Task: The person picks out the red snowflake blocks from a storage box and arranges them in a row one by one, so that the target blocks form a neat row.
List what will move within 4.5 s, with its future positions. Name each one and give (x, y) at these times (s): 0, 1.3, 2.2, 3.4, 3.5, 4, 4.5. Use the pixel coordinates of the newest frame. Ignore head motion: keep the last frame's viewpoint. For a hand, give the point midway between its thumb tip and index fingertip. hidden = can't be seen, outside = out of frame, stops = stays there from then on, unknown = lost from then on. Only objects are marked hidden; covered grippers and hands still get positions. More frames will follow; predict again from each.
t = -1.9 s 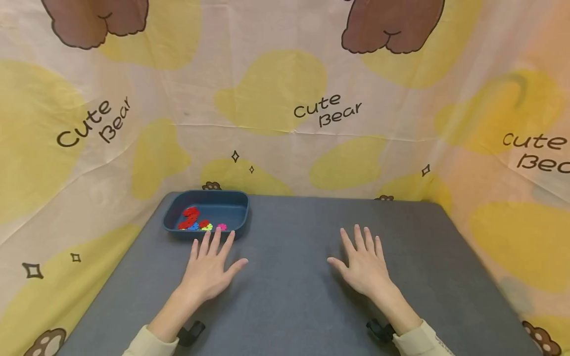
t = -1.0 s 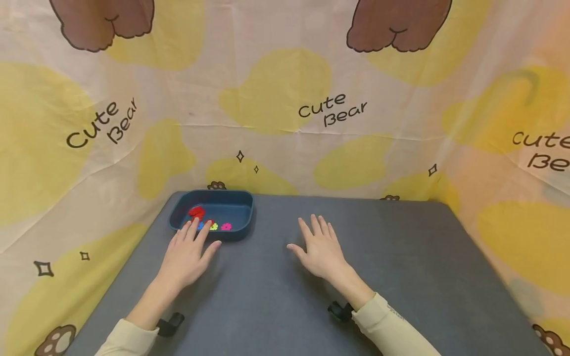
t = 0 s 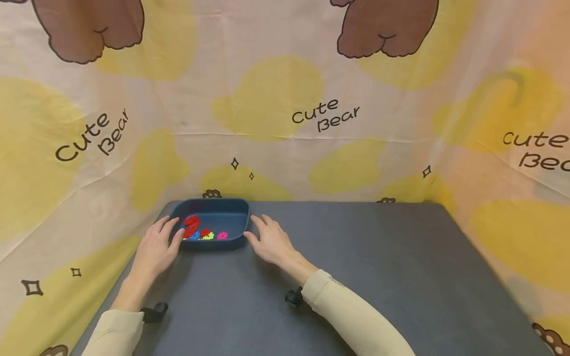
blue storage box: (209, 223) (212, 225) (225, 232) (252, 240) (253, 240) (258, 247) (260, 250)
left hand: (175, 226) (171, 229) (185, 237) (210, 246) (211, 247) (215, 254) (216, 257)
right hand: (245, 225) (239, 226) (254, 234) (284, 244) (285, 245) (293, 252) (299, 255)

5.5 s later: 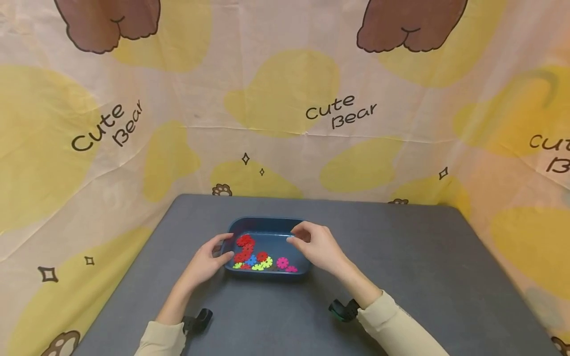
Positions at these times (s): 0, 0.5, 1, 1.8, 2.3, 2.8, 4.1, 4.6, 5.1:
red snowflake block: (263, 257) (263, 257) (263, 257) (261, 256) (262, 255) (262, 252) (295, 247) (316, 237) (325, 235)
right hand: (286, 239) (263, 243) (255, 253) (256, 258) (255, 258) (255, 257) (289, 250) (311, 239) (320, 237)

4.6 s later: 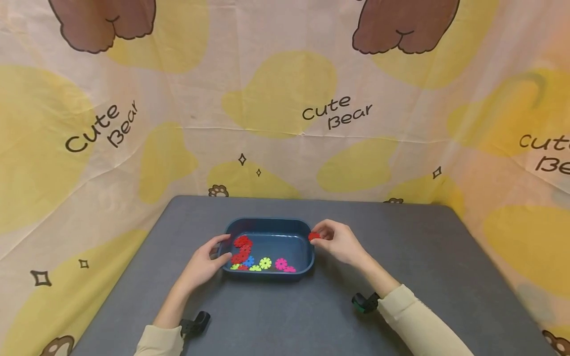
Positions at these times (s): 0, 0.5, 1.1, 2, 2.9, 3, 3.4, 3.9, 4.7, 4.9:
red snowflake block: (313, 236) (322, 235) (327, 236) stops
right hand: (308, 239) (317, 236) (323, 238) (319, 234) (271, 242) (266, 244) (248, 254) (238, 264) stops

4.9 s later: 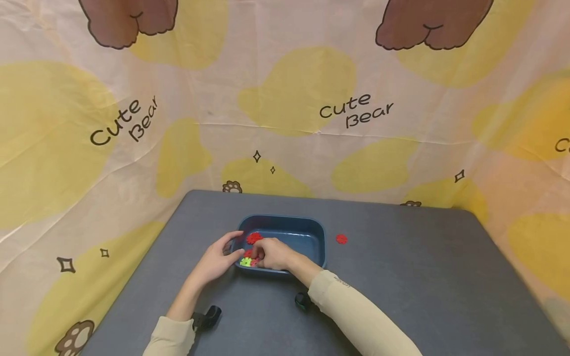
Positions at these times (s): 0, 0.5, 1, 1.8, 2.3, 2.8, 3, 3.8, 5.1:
red snowflake block: (256, 262) (260, 256) (269, 254) (309, 245) (339, 240) (356, 236) (358, 237) (352, 240) hidden
right hand: (251, 264) (253, 258) (261, 258) (304, 248) (334, 243) (352, 237) (354, 239) (348, 239) (323, 237)

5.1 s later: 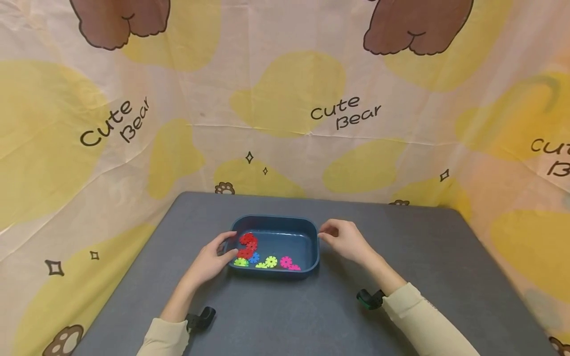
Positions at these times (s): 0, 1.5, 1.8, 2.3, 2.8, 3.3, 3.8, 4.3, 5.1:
red snowflake block: (248, 253) (248, 253) (248, 253) (248, 253) (248, 251) (250, 249) (258, 246) (270, 245) (311, 249)
right hand: (315, 236) (251, 248) (244, 252) (240, 254) (241, 254) (244, 254) (251, 251) (264, 248) (305, 251)

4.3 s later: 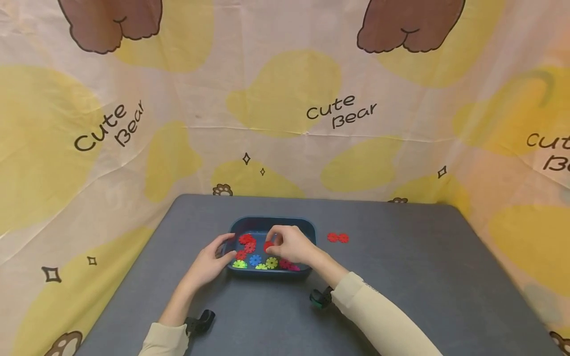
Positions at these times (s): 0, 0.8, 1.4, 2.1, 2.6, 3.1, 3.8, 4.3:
red snowflake block: (268, 246) (309, 249) (341, 237) (353, 239) stops
right hand: (262, 249) (303, 251) (338, 240) (349, 239) (349, 237) (351, 235) (325, 240) (302, 246)

